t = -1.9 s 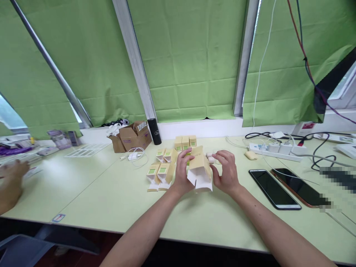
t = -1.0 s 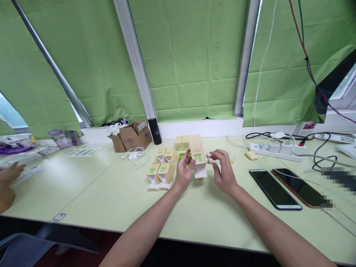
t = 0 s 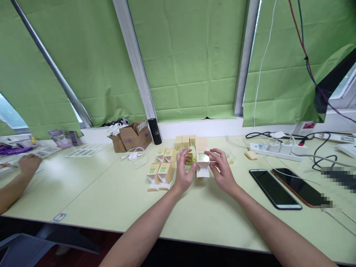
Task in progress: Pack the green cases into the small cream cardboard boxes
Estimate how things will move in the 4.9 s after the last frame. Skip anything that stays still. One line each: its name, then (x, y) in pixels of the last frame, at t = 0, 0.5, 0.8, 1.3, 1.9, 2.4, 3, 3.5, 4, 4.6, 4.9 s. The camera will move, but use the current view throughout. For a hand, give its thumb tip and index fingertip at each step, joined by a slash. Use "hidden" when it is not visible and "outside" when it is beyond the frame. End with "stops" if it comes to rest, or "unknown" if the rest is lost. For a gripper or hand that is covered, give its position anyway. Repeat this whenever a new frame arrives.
left hand: (196, 163)/(192, 151) (201, 167)/(199, 155) (200, 165)/(198, 155) (199, 164)/(198, 156) (201, 164)/(199, 155) (202, 170)/(200, 153) (209, 178)/(200, 151) (203, 169)/(199, 152) (200, 166)/(196, 153) stops

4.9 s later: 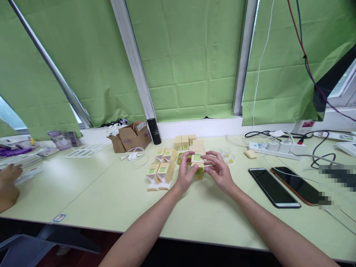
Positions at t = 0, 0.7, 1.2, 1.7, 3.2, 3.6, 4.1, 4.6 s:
small cream cardboard box: (198, 157) (198, 157) (198, 156) (198, 156) (198, 150) (193, 149) (192, 150) (190, 151)
left hand: (197, 164)/(194, 154) (197, 164)/(194, 154) (200, 164)/(195, 154) (200, 164)/(196, 155) (199, 164)/(195, 155) (194, 160)/(192, 152) (193, 157)/(190, 155) (190, 156)/(188, 152)
right hand: (205, 167)/(202, 158) (203, 167)/(202, 158) (204, 165)/(202, 157) (204, 165)/(202, 158) (203, 167)/(200, 158) (202, 175)/(194, 161) (202, 176)/(193, 164) (204, 176)/(199, 169)

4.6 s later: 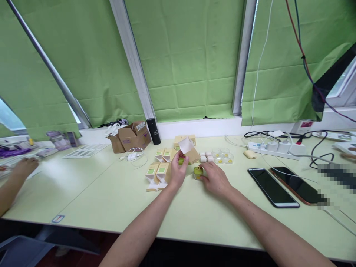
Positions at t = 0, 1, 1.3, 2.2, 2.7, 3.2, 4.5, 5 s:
small cream cardboard box: (190, 151) (198, 170) (198, 170) (200, 173) (202, 173) stops
green case: (198, 173) (210, 167) (210, 167) (211, 167) (212, 166) (212, 159) (205, 160) (203, 165)
left hand: (189, 156)/(187, 152) (192, 167)/(192, 157) (194, 163)/(196, 162) (193, 167)/(195, 156) (194, 170)/(196, 158) stops
right hand: (203, 176)/(199, 169) (216, 171)/(212, 166) (216, 171)/(212, 166) (216, 171)/(212, 166) (215, 171)/(212, 166) (215, 162)/(214, 156) (208, 164)/(207, 156) (206, 170)/(203, 162)

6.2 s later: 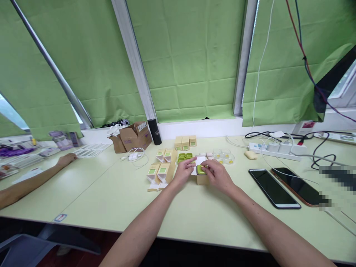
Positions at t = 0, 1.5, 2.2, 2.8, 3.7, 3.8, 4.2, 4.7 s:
left hand: (195, 170)/(197, 158) (195, 170)/(198, 158) (195, 166)/(198, 159) (195, 167)/(198, 158) (201, 167)/(197, 159) stops
right hand: (204, 167)/(201, 169) (204, 168)/(201, 171) (213, 165)/(208, 161) (213, 167)/(210, 159) (214, 168)/(210, 158) (214, 168)/(210, 158) (211, 168)/(209, 158) (205, 167)/(207, 159)

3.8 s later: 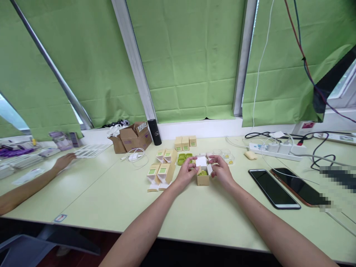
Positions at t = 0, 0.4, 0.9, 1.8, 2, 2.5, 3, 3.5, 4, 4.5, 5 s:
left hand: (202, 168)/(197, 160) (202, 168)/(197, 159) (202, 168)/(197, 159) (202, 167)/(196, 161) (202, 167)/(197, 162) (202, 168)/(197, 165) (202, 169)/(197, 167) (197, 164)/(198, 164) stops
right hand: (213, 168)/(210, 159) (211, 168)/(209, 159) (205, 167)/(207, 159) (204, 169)/(207, 160) (204, 169)/(206, 160) (204, 169)/(206, 160) (209, 164)/(207, 161) (207, 169)/(206, 169) (206, 172)/(206, 172) stops

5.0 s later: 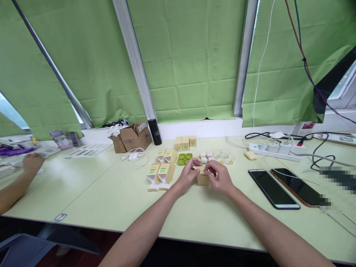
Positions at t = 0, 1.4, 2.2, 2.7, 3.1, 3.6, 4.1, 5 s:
small cream cardboard box: (202, 176) (202, 175) (201, 173) (202, 173) (202, 173) (203, 172) (201, 165) (194, 148)
left hand: (201, 170)/(200, 164) (201, 171)/(200, 164) (193, 165)/(194, 162) (190, 163)/(191, 162) (189, 163)/(189, 161) (206, 177)/(209, 162) (199, 167)/(206, 155) (194, 151)/(200, 141)
right hand: (207, 172)/(207, 173) (208, 177)/(203, 161) (209, 172)/(205, 160) (211, 166)/(208, 159) (214, 173)/(209, 168) (212, 175)/(208, 175) stops

